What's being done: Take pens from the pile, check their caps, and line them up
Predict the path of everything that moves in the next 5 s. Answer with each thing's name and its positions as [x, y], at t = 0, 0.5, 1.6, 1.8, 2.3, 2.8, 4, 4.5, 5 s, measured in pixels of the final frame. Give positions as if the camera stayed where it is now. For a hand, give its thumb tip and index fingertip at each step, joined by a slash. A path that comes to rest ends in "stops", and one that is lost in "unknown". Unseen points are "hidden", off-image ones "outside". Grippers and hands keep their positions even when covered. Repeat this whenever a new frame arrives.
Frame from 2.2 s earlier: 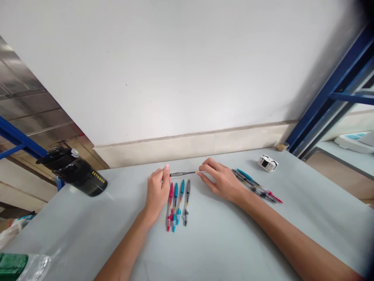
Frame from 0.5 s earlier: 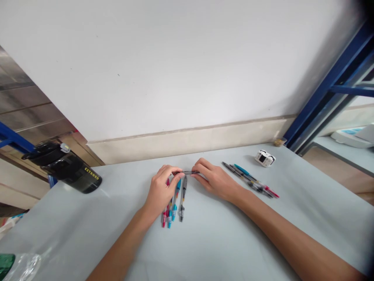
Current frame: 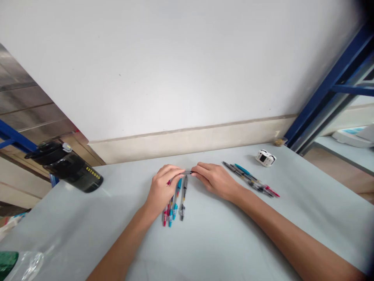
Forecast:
gray-grip retractable pen: [188, 173] [189, 173] [189, 175] [189, 172] [191, 169] [192, 169] [221, 166] [198, 177] [189, 196]
left hand: [182, 174]/[188, 173] [180, 174]/[186, 174] [184, 176]/[189, 174] [182, 174]/[185, 173] [182, 174]/[188, 170] [188, 177]/[190, 175] [181, 173]/[183, 176] [186, 180]/[187, 170] [184, 181]/[193, 177]
right hand: [195, 175]/[193, 176] [194, 175]/[194, 177] [194, 176]/[193, 178] [194, 176]/[191, 169] [196, 163]/[198, 171] [198, 160]/[197, 166] [223, 144]/[226, 156] [195, 178]/[194, 178] [185, 223]/[187, 197]

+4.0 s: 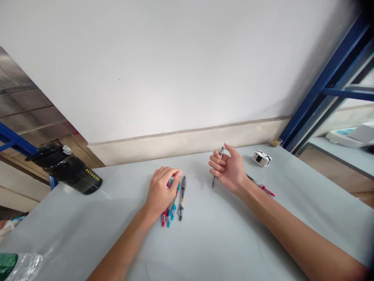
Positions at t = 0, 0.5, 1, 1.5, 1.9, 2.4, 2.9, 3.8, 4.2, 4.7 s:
gray-grip retractable pen: [218, 167] [196, 178] [188, 196] [184, 197] [186, 200] stops
gray-grip retractable pen: [238, 177] [238, 177] [238, 177] [238, 177] [238, 177] [236, 177] [207, 173] [191, 174] [187, 175] [187, 174]
left hand: [179, 174]/[181, 177] [185, 181]/[185, 171] [183, 182]/[192, 177] [187, 188]/[191, 179] [184, 191]/[190, 180] [187, 191]/[191, 180] [180, 175]/[185, 173] [182, 176]/[182, 172] [178, 172]/[176, 186] [172, 168]/[171, 185]
right hand: [220, 145]/[223, 157] [193, 179]/[192, 178] [184, 223]/[185, 197] [188, 187]/[190, 190] [237, 166]/[235, 164] [237, 174]/[238, 175] [207, 174]/[203, 175] [194, 177]/[195, 178] [194, 179]/[190, 177] [194, 176]/[195, 175]

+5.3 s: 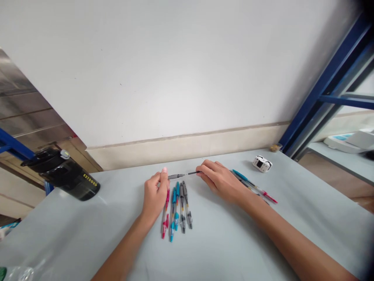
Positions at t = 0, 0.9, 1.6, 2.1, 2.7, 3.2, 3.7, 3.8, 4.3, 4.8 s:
gray-grip retractable pen: [187, 174] [188, 181] [189, 182] [191, 181] [191, 180] [190, 174] [194, 170] [195, 170] [208, 167] [225, 175]
left hand: [166, 170]/[164, 190] [184, 182]/[186, 181] [184, 182]/[186, 184] [183, 182]/[185, 183] [182, 182]/[184, 182] [179, 178]/[179, 177] [184, 182]/[182, 182] [183, 181]/[182, 182] [184, 181]/[183, 181] [181, 178]/[182, 183]
right hand: [200, 174]/[197, 175] [196, 181]/[192, 183] [195, 183]/[194, 185] [197, 182]/[195, 185] [196, 182]/[192, 181] [197, 176]/[193, 172] [201, 165]/[201, 169] [202, 165]/[198, 165] [212, 153]/[212, 157] [227, 151]/[232, 162]

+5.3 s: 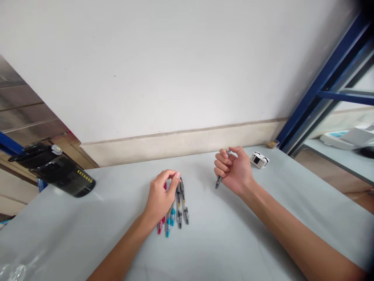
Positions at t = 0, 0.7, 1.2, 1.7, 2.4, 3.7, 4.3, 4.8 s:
gray-grip retractable pen: [223, 169] [203, 161] [192, 188] [190, 205] stops
gray-grip retractable pen: [245, 184] [245, 184] [245, 184] [243, 185] [242, 186] [191, 180] [186, 177] [189, 180]
left hand: [178, 175]/[180, 180] [184, 186]/[186, 180] [183, 184]/[189, 173] [189, 189]/[192, 183] [185, 189]/[190, 183] [185, 182]/[186, 185] [175, 173]/[175, 185] [178, 177]/[177, 185]
right hand: [227, 146]/[229, 158] [209, 149]/[204, 156] [188, 187]/[195, 197] [206, 165]/[205, 167] [228, 167]/[228, 167] [198, 184]/[196, 181] [194, 179]/[191, 182] [196, 182]/[196, 186]

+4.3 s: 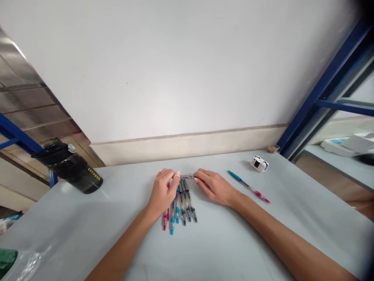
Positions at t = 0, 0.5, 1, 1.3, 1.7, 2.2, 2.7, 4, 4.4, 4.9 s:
left hand: [180, 173]/[179, 185] [183, 177]/[181, 185] [181, 176]/[177, 192] [186, 180]/[186, 185] [187, 182]/[186, 177] [187, 182]/[187, 180] [185, 179]/[182, 189] [175, 170]/[174, 187] stops
right hand: [197, 180]/[194, 183] [199, 183]/[199, 187] [198, 185]/[197, 186] [201, 183]/[199, 185] [202, 182]/[199, 183] [203, 181]/[201, 180] [203, 180]/[202, 183] [207, 175]/[201, 174] stops

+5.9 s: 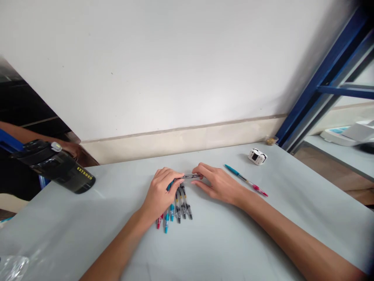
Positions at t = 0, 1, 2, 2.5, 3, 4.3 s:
gray-grip retractable pen: [188, 176] [188, 177] [188, 177] [188, 176] [188, 177] [226, 174]
right hand: [196, 179]/[194, 179] [196, 178]/[196, 185] [194, 180]/[191, 177] [195, 179]/[192, 178] [194, 177]/[193, 179] [226, 152]/[234, 158]

